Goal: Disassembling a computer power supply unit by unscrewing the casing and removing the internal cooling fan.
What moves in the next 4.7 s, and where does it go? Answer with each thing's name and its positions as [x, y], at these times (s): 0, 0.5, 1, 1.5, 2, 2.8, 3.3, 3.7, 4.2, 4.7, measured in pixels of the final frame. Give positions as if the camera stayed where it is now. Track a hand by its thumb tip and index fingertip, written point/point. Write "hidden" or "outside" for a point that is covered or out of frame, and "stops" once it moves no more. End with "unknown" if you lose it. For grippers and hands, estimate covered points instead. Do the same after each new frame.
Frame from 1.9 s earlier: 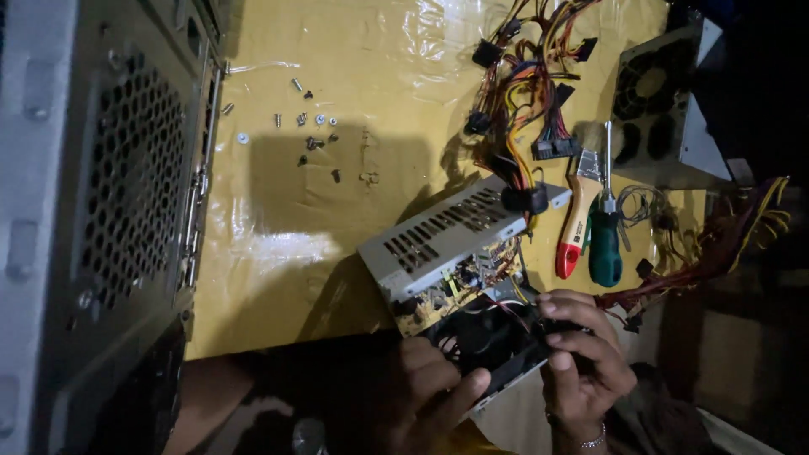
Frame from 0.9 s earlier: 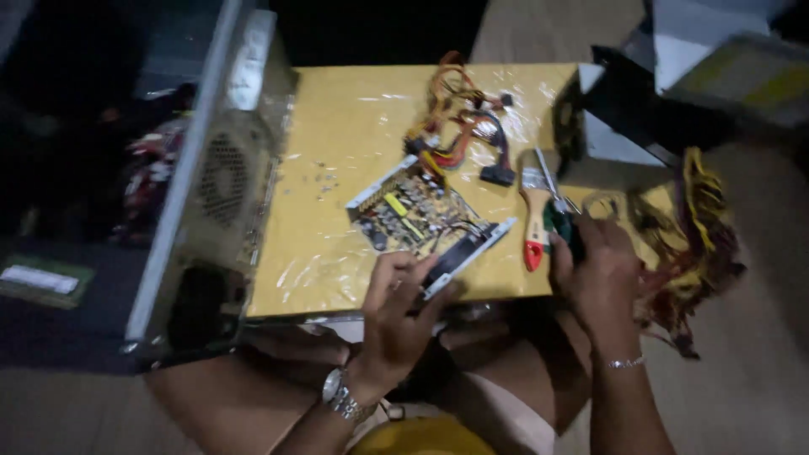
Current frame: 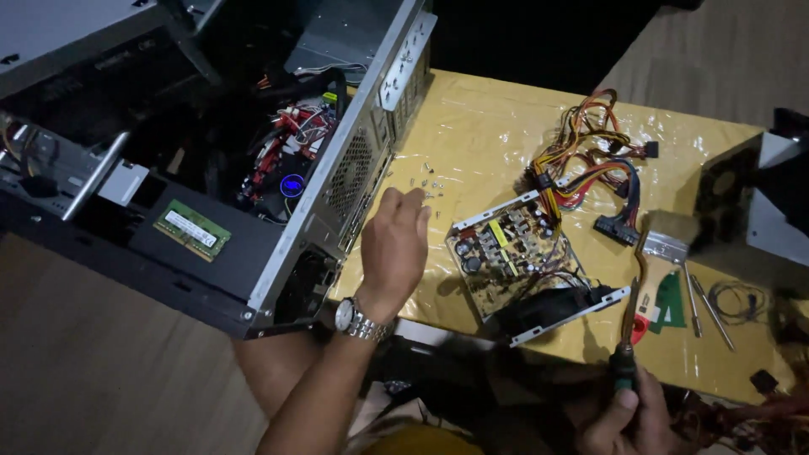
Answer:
open grey power supply unit with fan and cables: [525, 269] [525, 269] [525, 269] [525, 269] [525, 269] [524, 247] [516, 239] [517, 232] [518, 233] [520, 242]
green-handled screwdriver: [624, 356] [624, 367] [569, 392] [576, 401] [584, 420] [648, 431] [654, 403] [652, 395] [643, 385] [641, 366]
small silver screw: hidden hidden [483, 326] [523, 344] [559, 376] [585, 322] [584, 291] [582, 284] [576, 276] [569, 244]
left hand: [428, 211]/[425, 193] [435, 224]/[434, 211] [472, 320]/[473, 307] [519, 346]/[524, 335] [558, 379]/[557, 377] [568, 302]/[579, 268] [551, 245]/[551, 219] [548, 232]/[548, 210] [548, 234]/[544, 212] [551, 249]/[547, 231]
right hand: [632, 392]/[633, 365] [639, 404]/[639, 372] [593, 435]/[605, 387] [601, 443]/[608, 400] [629, 445]/[607, 422] outside outside/[701, 420] [690, 447]/[696, 410] [681, 433]/[686, 401] [685, 445]/[667, 399]

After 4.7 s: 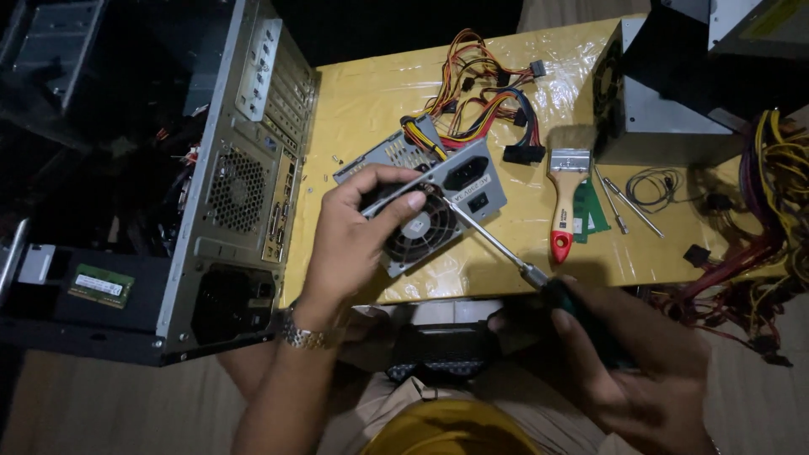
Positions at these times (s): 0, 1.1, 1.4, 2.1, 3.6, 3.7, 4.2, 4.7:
open grey power supply unit with fan and cables: [423, 200] [433, 214] [430, 217] [428, 211] [426, 215] [427, 217] [430, 218] [436, 221]
green-handled screwdriver: [537, 278] [565, 322] [572, 337] [581, 351] [560, 346] stops
left hand: [420, 197]/[418, 181] [468, 260]/[471, 246] [466, 257]/[470, 243] [451, 243]/[463, 243] [457, 257]/[467, 242] [457, 256]/[468, 243] [466, 260]/[471, 250] [477, 270]/[483, 260]
right hand: [575, 336]/[552, 300] [575, 352]/[590, 340] [576, 363]/[595, 349] [594, 365]/[584, 351] [555, 358]/[568, 382] [561, 355]/[555, 389] [553, 367]/[546, 358] [560, 354]/[543, 372]

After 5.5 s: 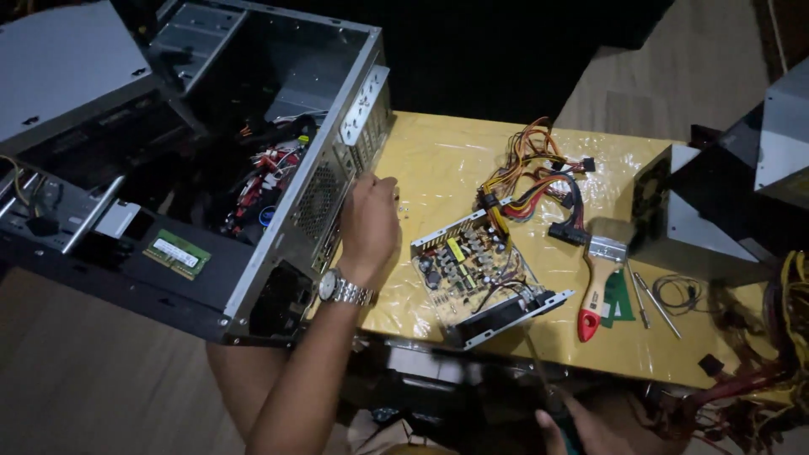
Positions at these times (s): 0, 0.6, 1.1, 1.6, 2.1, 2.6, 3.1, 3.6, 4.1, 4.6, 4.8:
open grey power supply unit with fan and cables: [483, 278] [483, 278] [483, 278] [483, 278] [483, 278] [483, 278] [477, 251] [473, 240] stops
green-handled screwdriver: [550, 396] [556, 411] [539, 427] [516, 411] [517, 429] [575, 446] [566, 436] [533, 408] [529, 404] stops
small silver screw: hidden hidden [435, 274] [459, 333] [460, 353] [478, 346] [495, 340] [465, 315] [464, 313] stops
left hand: [383, 193]/[384, 197] [387, 188]/[395, 206] [420, 282]/[430, 261] [454, 331]/[461, 324] [457, 352]/[469, 348] [473, 360]/[460, 315] [442, 283]/[442, 283] [436, 264]/[438, 266] [436, 265]/[429, 254] [438, 267]/[437, 275] [440, 269]/[439, 280]
right hand: [538, 412]/[540, 373] [543, 425]/[543, 393] outside/[545, 405] [529, 450]/[540, 407] outside/[535, 426] outside/[586, 443] outside/[591, 445] [549, 443]/[556, 416] [546, 445]/[554, 413] [540, 441]/[550, 410] [540, 441]/[550, 408]

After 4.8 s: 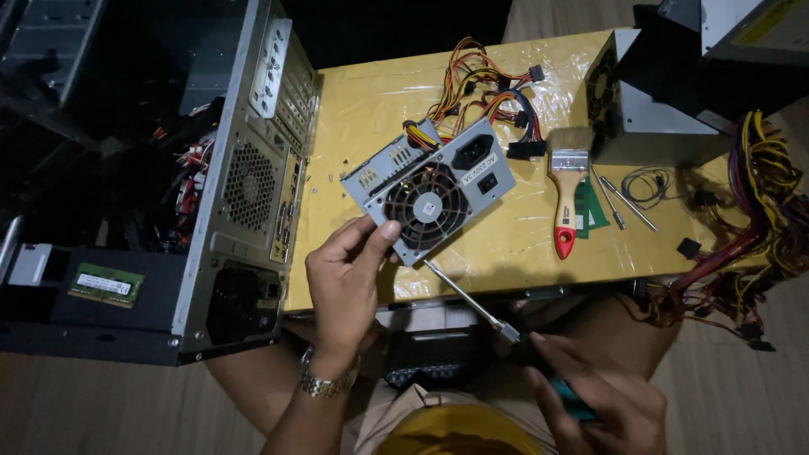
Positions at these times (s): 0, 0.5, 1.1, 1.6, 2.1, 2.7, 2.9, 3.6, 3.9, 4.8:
open grey power supply unit with fan and cables: [429, 190] [429, 190] [417, 172] [414, 156] [420, 167] [438, 207] [448, 207] [447, 196] [441, 192] [441, 192]
green-handled screwdriver: [512, 335] [506, 331] [516, 328] [537, 333] [519, 322] [538, 341] [552, 351] [591, 319] [585, 304] [580, 313]
small silver screw: [426, 260] [420, 258] [427, 256] [443, 267] [427, 259] hidden hidden hidden hidden hidden
left hand: [395, 226]/[399, 238] [395, 226]/[400, 255] [367, 196]/[364, 206] [358, 179]/[348, 152] [377, 195]/[350, 157] [447, 268]/[416, 232] [464, 276]/[444, 250] [480, 253]/[454, 243] [466, 249]/[446, 234] [459, 244]/[443, 230]
right hand: [533, 371]/[537, 336] [535, 366]/[532, 334] [541, 366]/[538, 332] [561, 328]/[547, 325] [575, 345]/[553, 323] [565, 369]/[554, 340] [566, 378]/[572, 348] [618, 356]/[611, 316] [610, 336]/[614, 319] [594, 355]/[607, 325]

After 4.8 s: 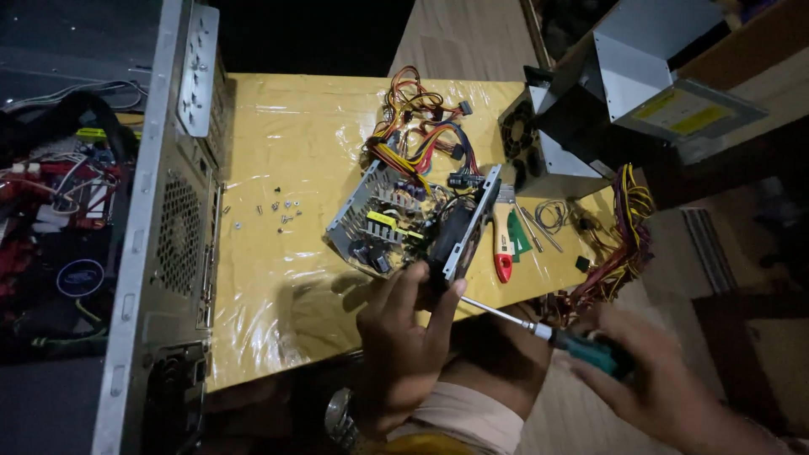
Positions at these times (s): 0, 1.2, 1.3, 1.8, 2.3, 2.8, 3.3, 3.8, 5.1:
open grey power supply unit with fan and cables: [412, 225] [434, 228] [434, 228] [434, 228] [434, 228] [434, 228] [434, 228] [434, 228] [422, 203]
green-handled screwdriver: [545, 332] [525, 349] [514, 344] [480, 348] [481, 347] [497, 363] [511, 363] [491, 374] [571, 321]
small silver screw: hidden hidden hidden hidden hidden [409, 326] [444, 330] [474, 352] [484, 261]
left hand: [457, 283]/[433, 268] [395, 290]/[381, 265] [338, 264]/[328, 245] [280, 215]/[280, 216] [308, 274]/[306, 266] [403, 322]/[402, 310] [440, 333]/[444, 324] [472, 355]/[476, 348] [427, 247]/[392, 213]
right hand: [564, 369]/[570, 340] [532, 364]/[527, 355] [522, 360]/[519, 349] [494, 368]/[485, 353] [493, 368]/[482, 352] [521, 384]/[520, 363] [528, 380]/[537, 369] [515, 387]/[506, 376] [604, 355]/[589, 331]

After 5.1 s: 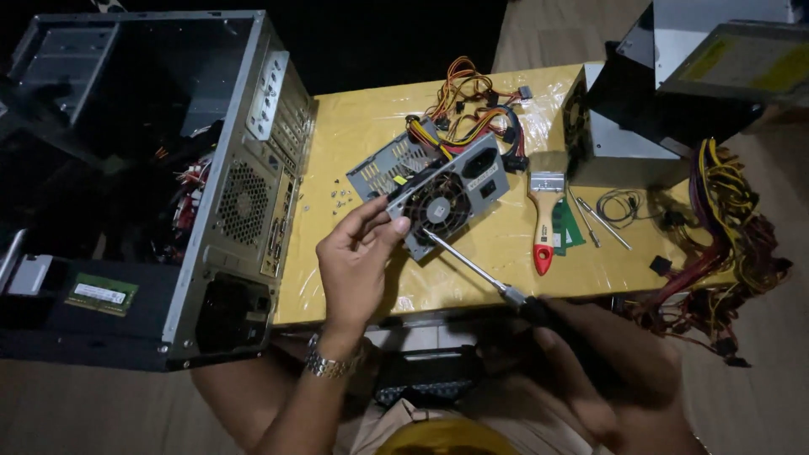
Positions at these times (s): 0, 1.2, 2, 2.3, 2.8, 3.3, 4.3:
open grey power supply unit with fan and cables: [430, 190] [445, 208] [458, 220] stops
green-handled screwdriver: [513, 296] [527, 324] [565, 337] [562, 332] [549, 343] [541, 342] [526, 348]
left hand: [405, 224]/[386, 196] [452, 266]/[432, 239] [460, 270]/[438, 240] [460, 271]/[435, 246] [457, 282]/[436, 249] [444, 274]/[427, 251] [444, 274]/[428, 252]
right hand: [541, 333]/[535, 309] [550, 354]/[547, 335] [582, 359]/[578, 353] [567, 365]/[577, 335] [565, 360]/[571, 369] [547, 364]/[554, 363] [528, 364]/[521, 365]

